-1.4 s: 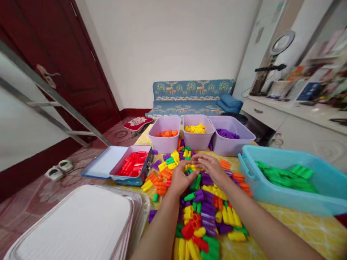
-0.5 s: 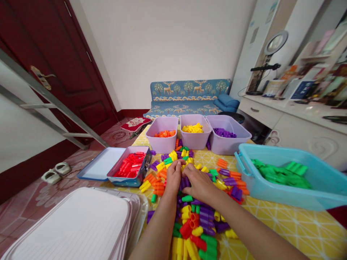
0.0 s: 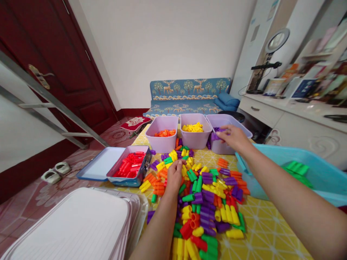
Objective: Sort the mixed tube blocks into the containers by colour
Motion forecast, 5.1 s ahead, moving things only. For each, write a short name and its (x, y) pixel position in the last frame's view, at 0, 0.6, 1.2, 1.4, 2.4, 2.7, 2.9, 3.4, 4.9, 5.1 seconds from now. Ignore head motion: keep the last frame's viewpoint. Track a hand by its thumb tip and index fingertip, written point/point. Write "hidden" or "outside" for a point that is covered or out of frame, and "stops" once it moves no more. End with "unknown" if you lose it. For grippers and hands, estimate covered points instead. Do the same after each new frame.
purple tube block: hidden hidden (196, 174) (192, 170) (191, 165) (192, 165) (194, 165) (222, 126) hidden hidden
left hand: (182, 161)/(187, 164) (185, 165)/(187, 164) (192, 165)/(193, 164) (197, 173)/(196, 166) (185, 161)/(188, 160) (191, 166)/(190, 161) (192, 166)/(192, 162) (182, 160)/(189, 163) (191, 167)/(192, 160) (197, 169)/(195, 162)
right hand: (215, 134)/(218, 129) (216, 179)/(222, 168) (200, 157)/(196, 152) (203, 158)/(197, 151) (194, 170)/(195, 161) (196, 169)/(195, 161) (196, 168)/(194, 162) (221, 131)/(222, 134) (198, 168)/(195, 161) (202, 165)/(199, 158)

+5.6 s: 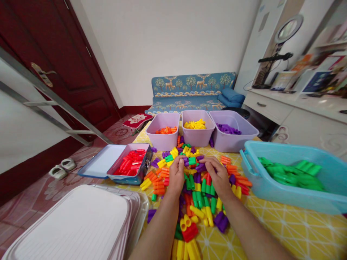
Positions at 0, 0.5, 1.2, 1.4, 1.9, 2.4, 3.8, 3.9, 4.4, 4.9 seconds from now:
purple tube block: (200, 168) (197, 173) (195, 176) (198, 167) (263, 143) (270, 172) stops
left hand: (182, 158)/(187, 158) (185, 160)/(190, 159) (179, 159)/(182, 171) (179, 158)/(184, 169) (180, 158)/(187, 169) (180, 158)/(187, 169) (190, 165)/(187, 157) (190, 164)/(188, 156) (184, 161)/(187, 155) (190, 161)/(191, 155)
right hand: (207, 163)/(201, 163) (206, 163)/(203, 158) (193, 179)/(191, 173) (196, 169)/(194, 161) (268, 145)/(266, 143) (209, 167)/(210, 162) (224, 136)/(225, 131) (222, 136)/(225, 131) (204, 165)/(198, 155) (198, 166)/(194, 158)

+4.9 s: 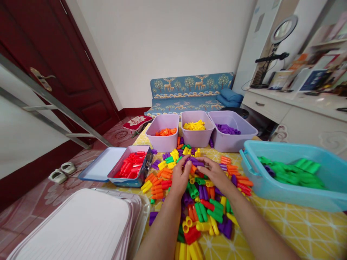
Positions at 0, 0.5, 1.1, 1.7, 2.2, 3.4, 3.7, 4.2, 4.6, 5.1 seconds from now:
purple tube block: (198, 162) (198, 167) (196, 164) (198, 163) (232, 121) hidden hidden hidden hidden hidden
purple tube block: (189, 160) (188, 164) (187, 165) (186, 163) (190, 163) (188, 164) (195, 166) (196, 166) (225, 125) hidden
right hand: (198, 167)/(195, 160) (198, 171)/(194, 159) (195, 169)/(194, 160) (197, 168)/(193, 163) (223, 133)/(224, 131) (205, 162)/(203, 156) (200, 166)/(197, 158) (197, 170)/(194, 166) (221, 135)/(223, 132) (197, 169)/(194, 168)

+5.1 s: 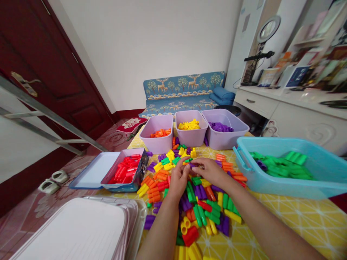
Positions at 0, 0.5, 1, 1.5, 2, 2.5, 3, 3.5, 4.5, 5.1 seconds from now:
bunch of orange tube blocks: hidden (189, 165) (188, 165) (190, 168) (189, 166) (189, 165) (188, 162) (185, 170) (190, 161) (167, 129)
left hand: (190, 165)/(190, 158) (175, 165)/(171, 156) (190, 169)/(184, 159) (196, 171)/(189, 157) (190, 166)/(185, 155) (188, 169)/(190, 157) (185, 164)/(186, 161) (187, 172)/(186, 157) (187, 164)/(191, 155) (166, 130)/(167, 122)
right hand: (193, 168)/(190, 167) (207, 149)/(209, 144) (200, 163)/(199, 158) (198, 160)/(193, 154) (196, 168)/(193, 154) (197, 166)/(194, 155) (196, 167)/(193, 158) (199, 163)/(196, 158) (198, 163)/(196, 154) (200, 161)/(200, 152)

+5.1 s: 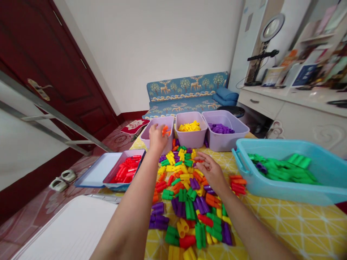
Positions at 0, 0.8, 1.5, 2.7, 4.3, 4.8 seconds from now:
bunch of orange tube blocks: hidden (174, 143) (174, 143) (173, 146) hidden (173, 156)
left hand: (165, 132)/(165, 124) (176, 156)/(176, 155) (177, 157)/(178, 156) (172, 159)/(172, 152) stops
right hand: (197, 163)/(197, 153) (198, 158)/(199, 153) (180, 150)/(179, 155) (174, 151)/(174, 142) unknown

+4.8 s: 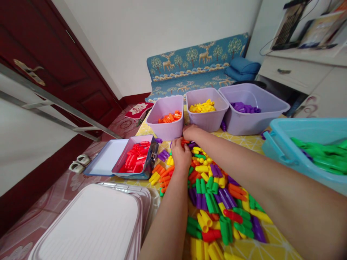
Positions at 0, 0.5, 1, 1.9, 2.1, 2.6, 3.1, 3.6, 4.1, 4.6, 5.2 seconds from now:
bunch of orange tube blocks: (185, 142) (183, 141) (191, 146) hidden hidden hidden hidden hidden hidden hidden hidden
left hand: (184, 145)/(185, 139) (185, 144)/(183, 136) (184, 140)/(191, 140) (172, 144)/(167, 142) (171, 146)/(166, 142) (172, 144)/(167, 142) (174, 143)/(166, 141) (176, 143)/(169, 140) (192, 150)/(192, 153) (174, 158)/(170, 152) (206, 150)/(206, 145)
right hand: (184, 140)/(184, 132) (184, 135)/(184, 131) (195, 140)/(193, 145) (215, 163)/(207, 158) (214, 163)/(207, 158) (214, 163)/(207, 159) (215, 164)/(207, 159) (215, 163)/(207, 159) (214, 163)/(208, 158) (213, 163)/(208, 159) (226, 153)/(219, 150)

